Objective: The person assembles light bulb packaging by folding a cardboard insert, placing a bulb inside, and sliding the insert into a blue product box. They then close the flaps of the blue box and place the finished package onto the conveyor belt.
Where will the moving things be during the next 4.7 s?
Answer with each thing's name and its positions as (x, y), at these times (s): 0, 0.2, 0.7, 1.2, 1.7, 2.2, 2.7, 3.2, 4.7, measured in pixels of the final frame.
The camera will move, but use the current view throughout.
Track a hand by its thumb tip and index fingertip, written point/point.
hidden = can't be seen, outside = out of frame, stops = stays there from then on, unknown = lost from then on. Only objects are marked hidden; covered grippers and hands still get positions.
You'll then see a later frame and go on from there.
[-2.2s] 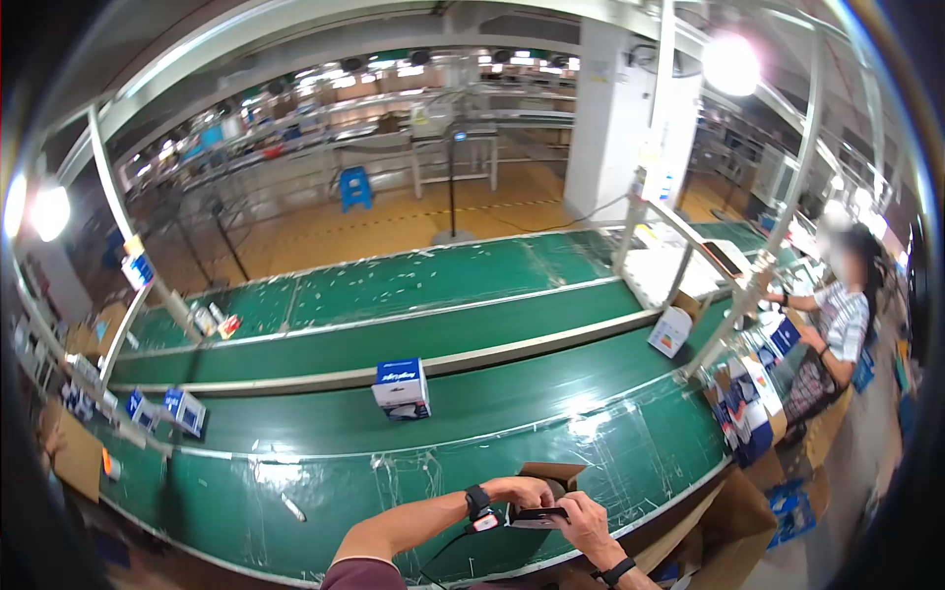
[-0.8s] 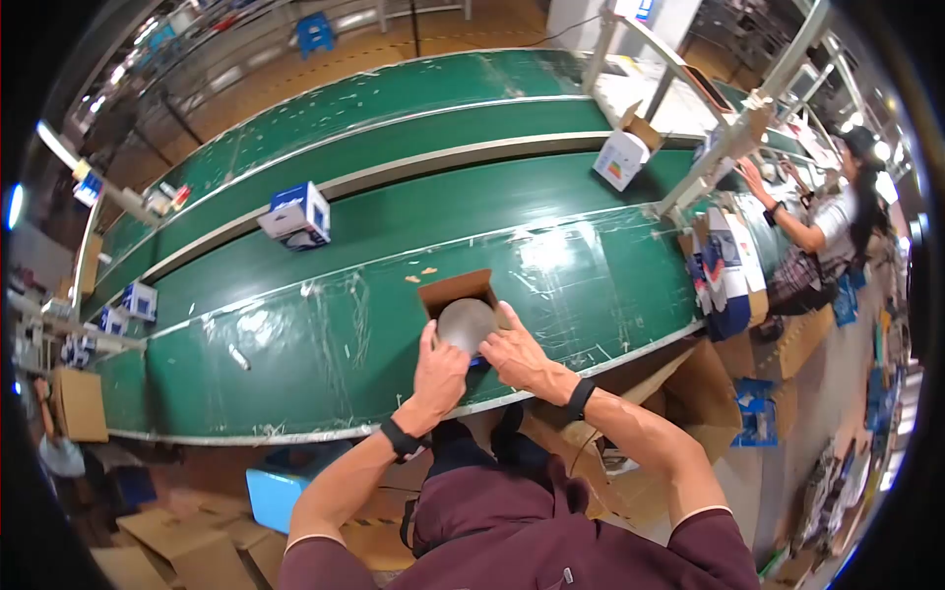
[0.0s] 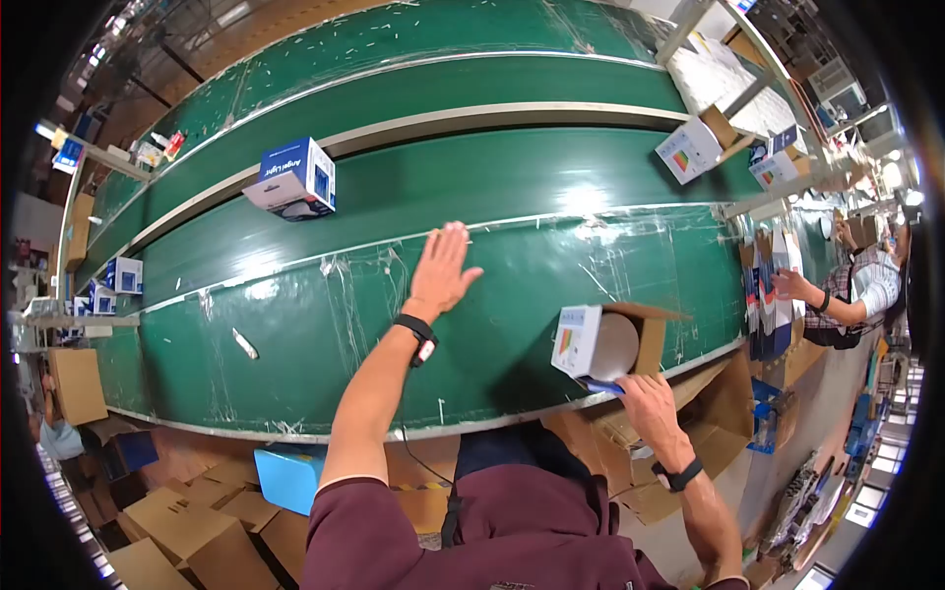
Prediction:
blue and white light bulb box: (605, 347) (587, 340) (453, 314) (476, 368) (449, 363) (443, 361) (453, 361) (452, 368) (472, 374)
small brown cardboard scraps: (387, 190) (371, 176) (308, 200) (308, 200) (308, 200) (308, 200) (308, 200) (308, 200) hidden
left hand: (477, 270)/(461, 231) (397, 202)/(371, 179) (372, 333)/(358, 300) (453, 427)/(455, 416) (445, 404)/(452, 361) (423, 402)/(448, 374) (407, 400)/(443, 370) (409, 399)/(405, 366) (446, 317)/(447, 311)
right hand: (621, 395)/(621, 385) (603, 393)/(597, 376) (465, 367)/(462, 347) (514, 341)/(518, 303) (482, 333)/(465, 323) (440, 403)/(425, 353) (450, 379)/(442, 351) (461, 399)/(444, 384) (472, 404)/(472, 384)

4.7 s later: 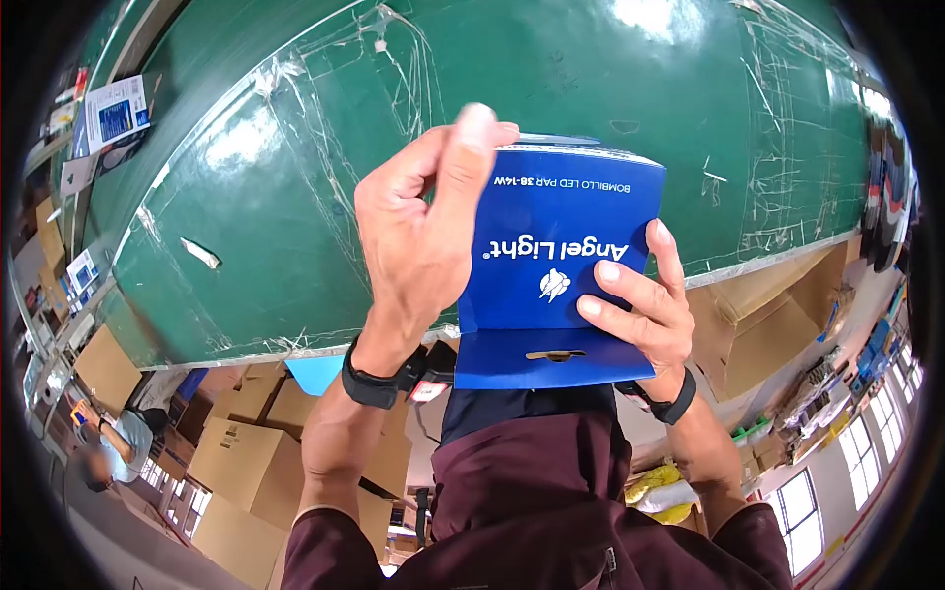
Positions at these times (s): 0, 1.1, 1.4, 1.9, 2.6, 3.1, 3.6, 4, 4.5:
blue and white light bulb box: (561, 258) (567, 205) (562, 200) (384, 125) (141, 69) (63, 201) stops
blue and white light bulb box: hidden hidden hidden hidden outside (644, 110) (666, 177) (663, 173) (654, 182)
left hand: (510, 152)/(507, 134) (589, 249)/(459, 136) (555, 229)/(459, 150) (466, 129)/(278, 93) unknown
right hand: (575, 342)/(576, 303) (633, 242)/(662, 155) (614, 181)/(641, 98) (606, 68)/(527, 62) unknown

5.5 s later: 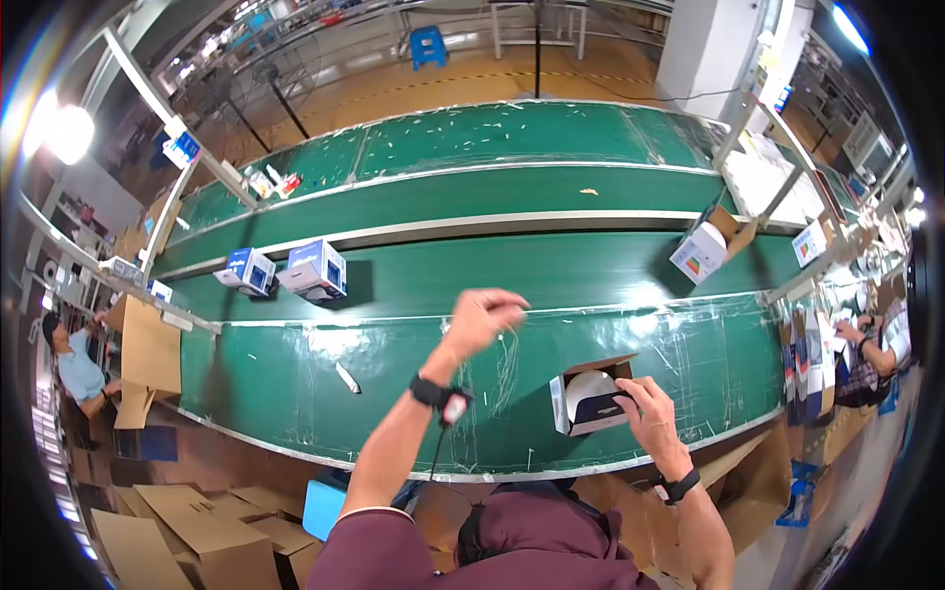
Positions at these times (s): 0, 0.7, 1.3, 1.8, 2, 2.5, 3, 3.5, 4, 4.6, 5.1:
blue and white light bulb box: (594, 398) (555, 400) (574, 395) (588, 409) (581, 407) (565, 407) (568, 409) (570, 397) (575, 394) (571, 397) (488, 347)
left hand: (515, 319)/(520, 312) (530, 428)/(524, 389) (563, 433)/(556, 421) (568, 453)/(587, 438) (569, 451)/(590, 420) (538, 437)/(563, 414) (541, 434)/(555, 416) (546, 408)/(531, 384) (556, 407)/(549, 406) (554, 397)/(529, 374) (507, 355)/(474, 315)
right hand: (616, 402)/(621, 386) (568, 434)/(562, 397) (584, 435)/(589, 425) (591, 410)/(600, 367) (590, 397)/(593, 368) (572, 439)/(566, 399) (568, 435)/(560, 421) (585, 403)/(600, 387) (581, 416)/(587, 400) (584, 387)/(590, 361) (561, 365)/(545, 366)

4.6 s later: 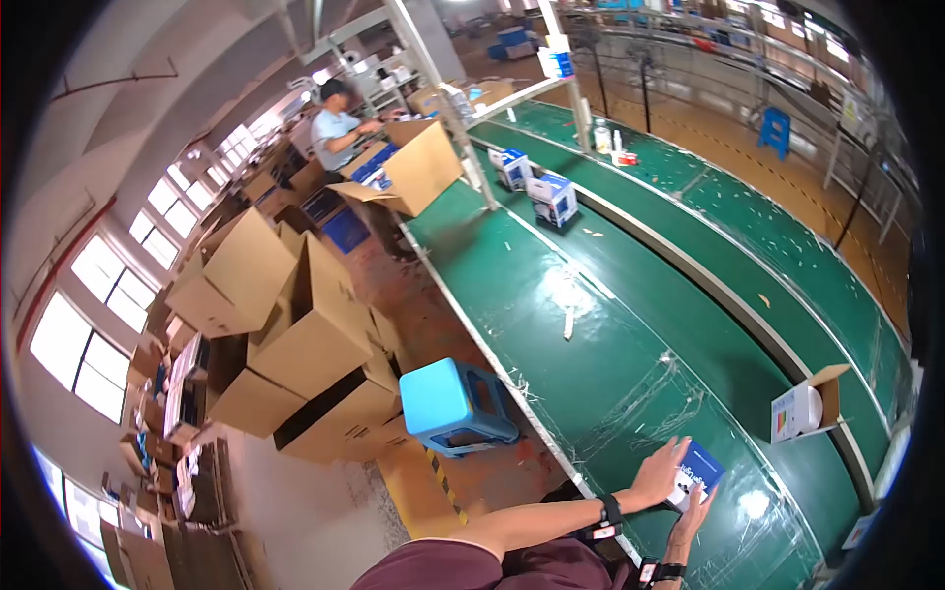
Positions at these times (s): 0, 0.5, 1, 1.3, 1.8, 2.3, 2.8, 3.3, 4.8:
blue and white light bulb box: (694, 476) (677, 392) (619, 262) (626, 232) (579, 203) stops
blue and white light bulb box: (805, 409) (805, 409) (805, 409) (782, 394) (707, 447) (702, 455) (692, 465) (685, 469) (690, 472)
left hand: (679, 471)/(683, 438) (686, 411)/(694, 364) (627, 258)/(634, 227) (648, 225)/(640, 198) (731, 455)/(718, 469) (704, 475)/(706, 479) (687, 481)/(693, 487) (659, 434)/(665, 432) (652, 498)/(656, 489)
right hand: (701, 484)/(718, 473) (705, 454)/(693, 446) (819, 414)/(827, 383) (792, 384)/(799, 378) (721, 466)/(728, 454) (710, 488)/(723, 481) (694, 497)/(730, 474) (707, 478)/(718, 462) (709, 498)/(729, 482)

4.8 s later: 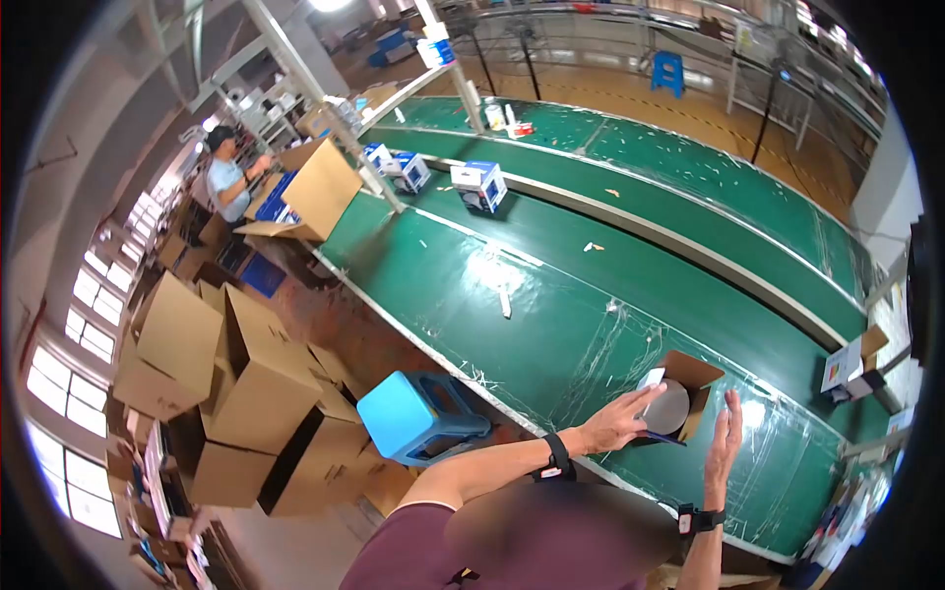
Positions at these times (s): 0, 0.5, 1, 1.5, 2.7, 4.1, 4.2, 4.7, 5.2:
blue and white light bulb box: (672, 401) (661, 397) (669, 384) (677, 387) (689, 365) (548, 204) stops
blue and white light bulb box: (852, 369) (852, 369) (852, 369) (852, 369) (852, 369) (687, 392) (681, 390) stops
left hand: (642, 438)/(644, 428) (640, 439)/(671, 407) (634, 427)/(661, 406) (637, 425)/(652, 392) (681, 373)/(677, 325) (717, 399)/(704, 414) (707, 405)/(699, 414) (693, 402)/(697, 407) (687, 408)/(697, 410)
right hand: (702, 417)/(716, 395) (726, 381)/(709, 376) (656, 421)/(660, 389) (662, 419)/(664, 396) (698, 400)/(696, 391) (720, 420)/(723, 413) (719, 417)/(722, 411) (720, 422)/(728, 390) (710, 415)/(724, 386)

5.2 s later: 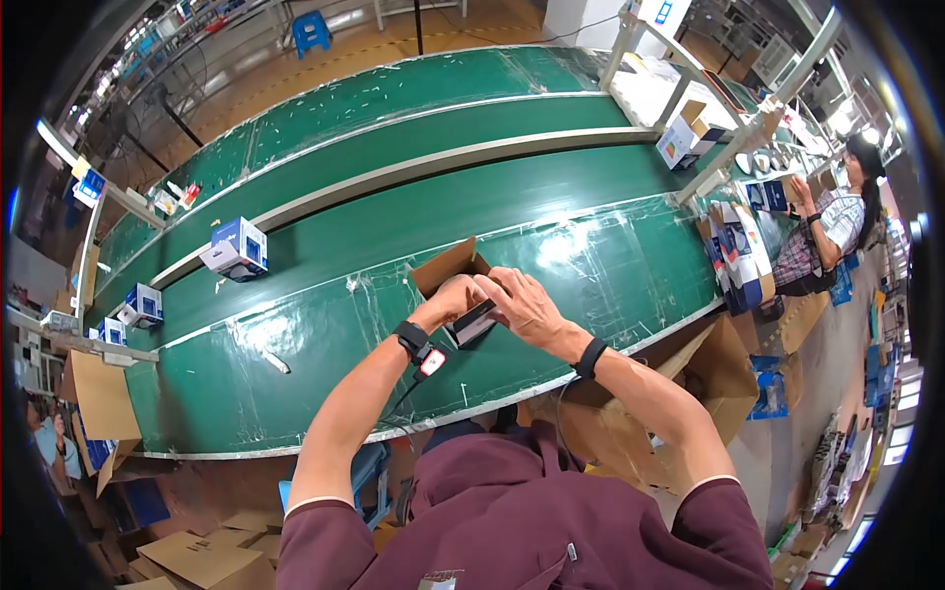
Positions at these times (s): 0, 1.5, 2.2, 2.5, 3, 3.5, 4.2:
blue and white light bulb box: (461, 299) (468, 321) (473, 340) (477, 344) (484, 347) (501, 353) (494, 353)
left hand: (476, 314)/(487, 308) (469, 361)/(463, 354) (483, 392)/(489, 362) (481, 390)/(482, 340) (479, 390)/(487, 362) (474, 392)/(457, 364) (465, 389)/(483, 375)
right hand: (494, 311)/(479, 281) (492, 351)/(496, 349) (492, 346)/(489, 317) (520, 286)/(496, 286) (494, 378)/(476, 344) (501, 378)/(488, 369) (531, 388)/(510, 360)

